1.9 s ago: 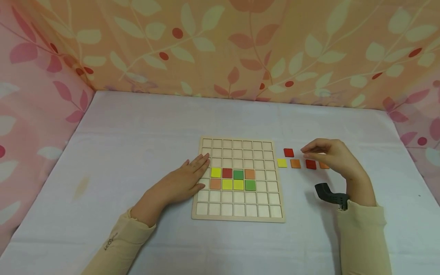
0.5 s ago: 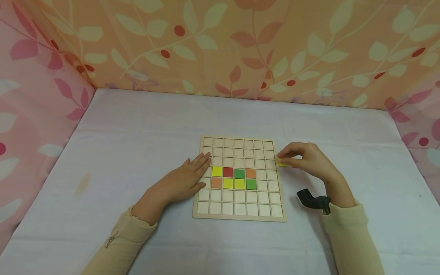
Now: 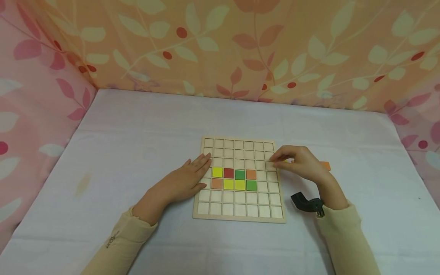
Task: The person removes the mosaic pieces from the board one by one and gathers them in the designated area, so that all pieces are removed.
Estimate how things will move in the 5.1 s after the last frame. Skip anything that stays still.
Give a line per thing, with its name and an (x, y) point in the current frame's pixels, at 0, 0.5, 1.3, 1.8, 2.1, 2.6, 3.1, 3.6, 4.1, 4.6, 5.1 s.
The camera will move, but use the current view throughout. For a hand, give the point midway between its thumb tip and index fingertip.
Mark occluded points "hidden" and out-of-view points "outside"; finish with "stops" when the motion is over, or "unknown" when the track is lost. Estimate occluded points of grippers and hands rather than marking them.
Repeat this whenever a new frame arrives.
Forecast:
right hand: (271, 164) (261, 166) (236, 170) (227, 172) (223, 171) (220, 171) (218, 171) (217, 172) (217, 171) stops

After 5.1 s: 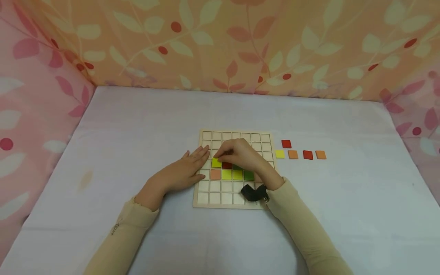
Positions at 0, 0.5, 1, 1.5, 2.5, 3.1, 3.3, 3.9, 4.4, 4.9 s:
yellow square mosaic tile: (217, 163) (239, 163) (251, 163) (253, 163) (262, 161) (277, 162) (282, 163) (285, 166) stops
right hand: (215, 160) (239, 159) (251, 160) (253, 160) (262, 157) (278, 159) (282, 160) (284, 163) stops

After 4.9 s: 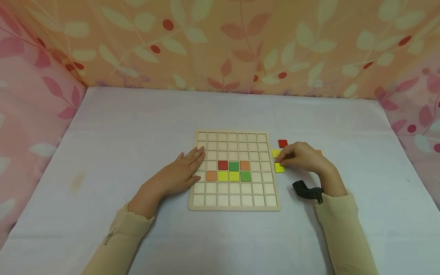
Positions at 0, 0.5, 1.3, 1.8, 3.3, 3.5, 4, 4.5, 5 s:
right hand: (278, 165) (281, 164) (279, 164) (256, 161) (224, 164) stops

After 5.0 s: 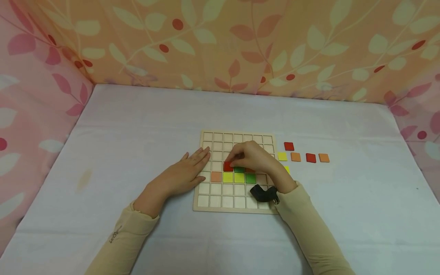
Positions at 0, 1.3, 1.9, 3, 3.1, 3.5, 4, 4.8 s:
red square mosaic tile: (228, 167) (231, 164) (243, 162) (271, 162) (275, 162) (288, 165) (296, 165) (299, 168)
right hand: (227, 165) (230, 162) (243, 161) (271, 160) (276, 160) (289, 162) (297, 162) (300, 165)

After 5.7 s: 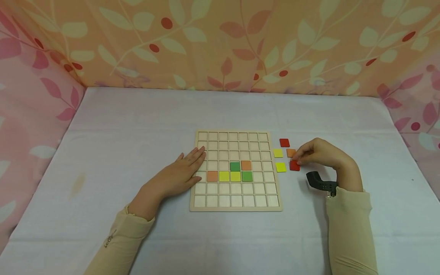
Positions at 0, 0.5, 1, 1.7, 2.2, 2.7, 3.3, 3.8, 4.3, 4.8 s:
right hand: (296, 163) (296, 163) (296, 163) (292, 159) (288, 157) (281, 157) (271, 158) (265, 160) (259, 162) (251, 166)

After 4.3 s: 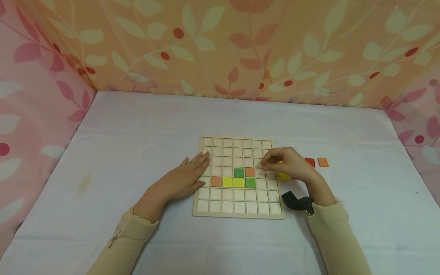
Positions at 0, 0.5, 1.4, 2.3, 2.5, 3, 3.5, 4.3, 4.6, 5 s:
right hand: (262, 168) (255, 171) (247, 172) (239, 172) (239, 172) (237, 173) (237, 175) (240, 173) (242, 173) (243, 171)

